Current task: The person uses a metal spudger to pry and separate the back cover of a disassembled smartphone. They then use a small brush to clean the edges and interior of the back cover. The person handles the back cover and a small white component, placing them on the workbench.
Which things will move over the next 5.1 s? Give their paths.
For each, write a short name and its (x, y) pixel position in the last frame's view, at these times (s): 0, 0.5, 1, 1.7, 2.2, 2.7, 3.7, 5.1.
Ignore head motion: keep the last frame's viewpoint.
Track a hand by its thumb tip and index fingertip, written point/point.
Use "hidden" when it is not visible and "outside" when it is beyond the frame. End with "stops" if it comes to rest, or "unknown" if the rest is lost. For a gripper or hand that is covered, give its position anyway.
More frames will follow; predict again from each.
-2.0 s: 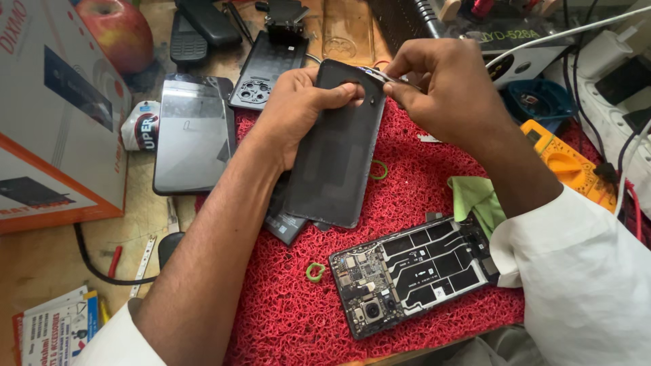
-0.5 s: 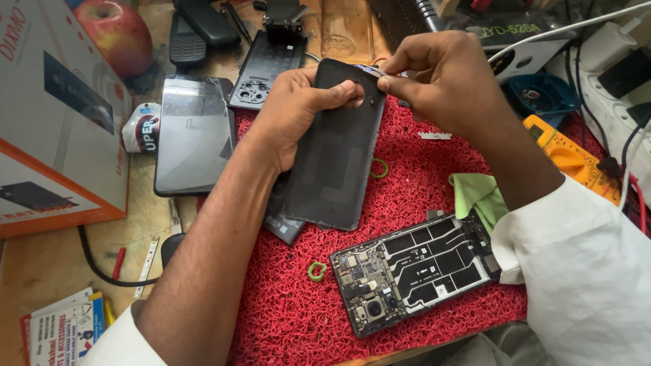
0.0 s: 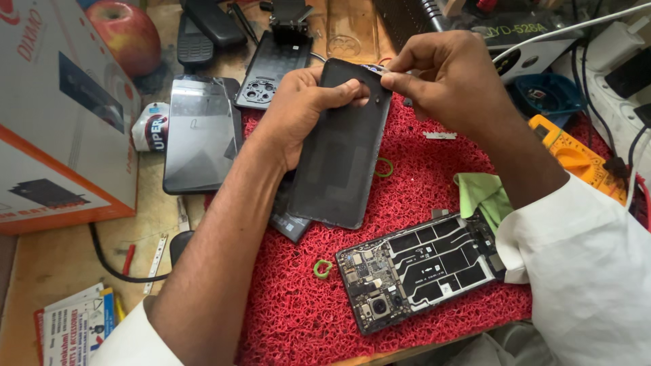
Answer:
metal tweezers: (390, 72) (391, 65) (418, 73) (427, 76) (419, 80) (404, 85) (426, 74) (423, 79)
left hand: (356, 87)/(361, 90) (353, 80)/(360, 89) (367, 97)/(371, 104) (367, 101)/(371, 111) (366, 103)/(370, 112) (363, 94)/(368, 113) (355, 79)/(365, 108) (361, 87)/(372, 111)
right hand: (386, 79)/(391, 78) (389, 71)/(393, 64) (410, 89)/(396, 69) (413, 97)/(408, 78) (411, 90)/(406, 79) (419, 83)/(406, 81) (411, 93)/(407, 70) (413, 96)/(412, 78)

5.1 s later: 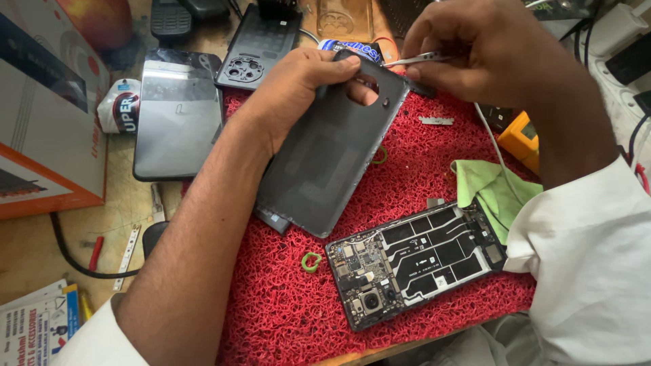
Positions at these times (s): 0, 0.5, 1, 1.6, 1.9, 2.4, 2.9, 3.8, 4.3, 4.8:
dark grey phone back cover: (334, 144) (332, 148) (332, 154) (332, 157) (332, 160) (329, 167) (328, 169) (325, 175) stops
metal tweezers: (423, 58) (403, 66) (402, 74) (403, 78) (412, 80) (427, 84) (402, 94) (417, 105) (406, 107) (399, 116)
left hand: (356, 65)/(367, 92) (358, 70)/(367, 93) (366, 74)/(370, 98) (367, 78)/(374, 103) (367, 83)/(373, 109) (370, 92)/(368, 124) (370, 94)/(367, 121) (375, 110)/(365, 137) (376, 113)/(368, 135) (379, 119)/(361, 139)
right hand: (411, 76)/(411, 56) (413, 73)/(407, 61) (414, 76)/(409, 69) (420, 82)/(414, 73) (423, 93)/(415, 75) (416, 106)/(408, 88) (417, 96)/(408, 88) (417, 118)/(418, 108) (415, 121)/(411, 112) (413, 120)/(406, 114)

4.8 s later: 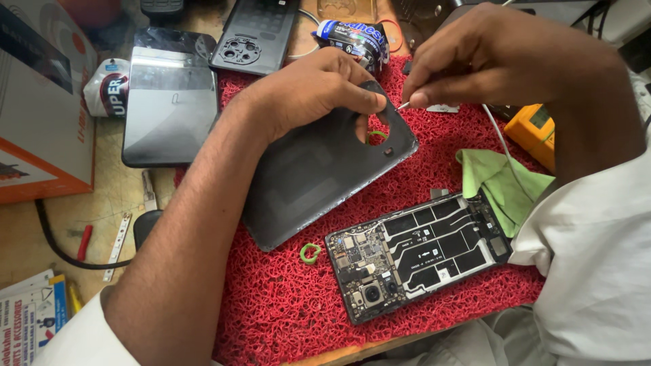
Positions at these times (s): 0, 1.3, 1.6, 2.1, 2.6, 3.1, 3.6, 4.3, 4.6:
metal tweezers: (405, 105) (412, 106) (434, 95) (431, 93) (411, 104) (410, 104) (442, 69) (406, 96) (423, 87)
left hand: (384, 107)/(365, 128) (386, 109)/(367, 128) (385, 108)/(370, 125) (381, 103)/(362, 118) (382, 106)/(365, 123) (383, 105)/(365, 121) (381, 104)/(362, 123) (368, 96)/(366, 121) (362, 97)/(366, 119)
right hand: (420, 109)/(412, 103) (431, 107)/(421, 102) (428, 115)/(424, 105) (423, 116)/(420, 100) (429, 108)/(422, 105) (427, 107)/(419, 103) (436, 106)/(436, 97) (415, 103)/(411, 90) (419, 107)/(410, 96)

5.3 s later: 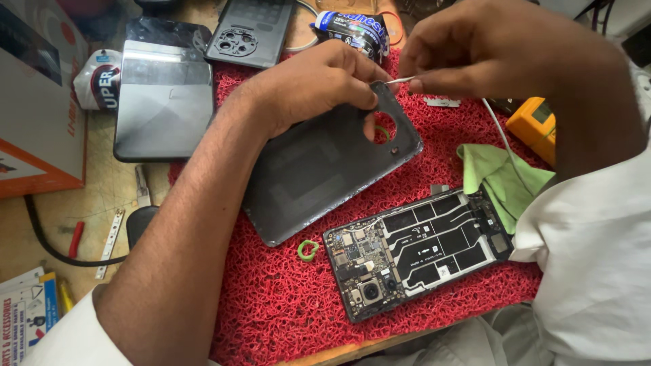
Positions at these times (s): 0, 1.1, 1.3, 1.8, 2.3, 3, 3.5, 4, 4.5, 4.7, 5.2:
metal tweezers: (405, 79) (414, 76) (400, 81) (415, 74) (410, 75) (433, 66) (426, 66) (421, 76) (416, 80) (425, 80) (403, 90)
left hand: (367, 109)/(391, 111) (373, 105)/(399, 107) (373, 107)/(399, 106) (386, 88)/(393, 105) (390, 87)/(385, 104) (371, 83)/(375, 95) (370, 88)/(370, 100) (368, 81)/(372, 97) (358, 81)/(389, 89) (358, 77)/(389, 88) (363, 75)/(389, 89)
right hand: (421, 94)/(418, 79) (410, 95)/(401, 68) (414, 92)/(406, 76) (414, 93)/(409, 75) (429, 82)/(419, 67) (430, 86)/(422, 64) (426, 94)/(418, 74) (422, 90)/(417, 74) (423, 95)/(417, 76) (414, 106)/(403, 80) (423, 96)/(405, 79)

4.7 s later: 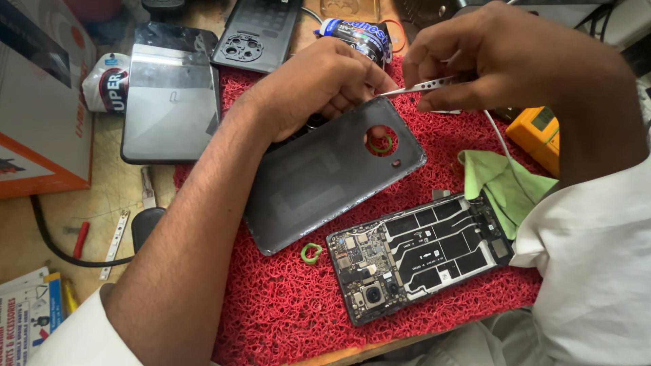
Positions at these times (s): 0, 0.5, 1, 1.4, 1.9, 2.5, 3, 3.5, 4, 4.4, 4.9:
metal tweezers: (427, 85) (405, 94) (405, 99) (445, 78) (398, 103) (345, 53) (348, 88) (333, 86) (328, 72) (325, 75) (317, 124)
small silver razor blade piece: (446, 111) (446, 111) (446, 111) (446, 111) (446, 111) (440, 106) (427, 88) (410, 62) (385, 25) (384, 22) (380, 8)
left hand: (362, 82)/(392, 93) (367, 80)/(391, 93) (370, 78)/(392, 96) (393, 85)/(403, 81) (387, 60)/(381, 57) outside (371, 53)/(381, 49) (379, 19)/(373, 27) (372, 19)/(366, 22) (367, 13)/(364, 15) (388, 20)/(378, 21)
right hand: (416, 110)/(406, 85) (425, 101)/(407, 84) (426, 103)/(408, 90) (418, 68)/(421, 57) (427, 75)/(408, 67) (446, 114)/(453, 104) (453, 115)/(463, 110) (397, 26)/(412, 17) (379, 31)/(390, 14) (403, 15)/(396, 28) (410, 7)/(401, 28)

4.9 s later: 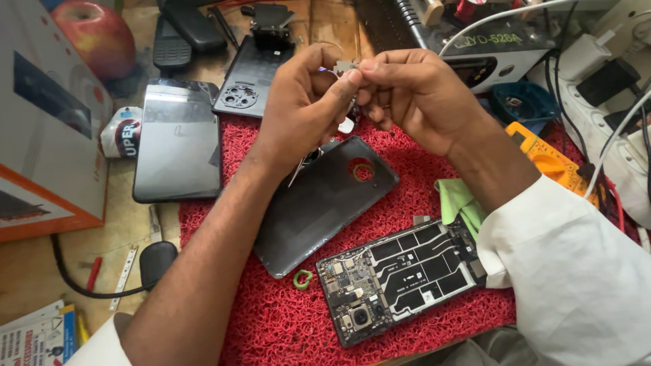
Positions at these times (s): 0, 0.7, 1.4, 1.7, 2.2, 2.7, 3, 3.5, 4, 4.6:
metal tweezers: (302, 163) (300, 169) (290, 175) (289, 176) (311, 134) (312, 127) (314, 131) (314, 133) (299, 162) (308, 141)
small silver razor blade piece: (347, 67) (348, 73) (348, 69) (349, 62) (364, 53) (352, 66) (347, 70) (347, 66) (348, 61) (373, 28)
left hand: (356, 75)/(348, 76) (358, 80)/(345, 80) (356, 75)/(338, 92) (357, 72)/(343, 93) (352, 74)/(349, 81) (348, 76)/(360, 69) (342, 73)/(362, 63) (343, 71)/(365, 68) (343, 66)/(359, 82) (343, 74)/(362, 67)
right hand: (372, 64)/(368, 80) (379, 67)/(371, 82) (378, 62)/(371, 77) (377, 58)/(373, 74) (393, 46)/(389, 61) (377, 57)/(377, 70) (373, 63)/(371, 76) (371, 60)/(370, 74) (373, 57)/(368, 69) (401, 29)/(395, 43)

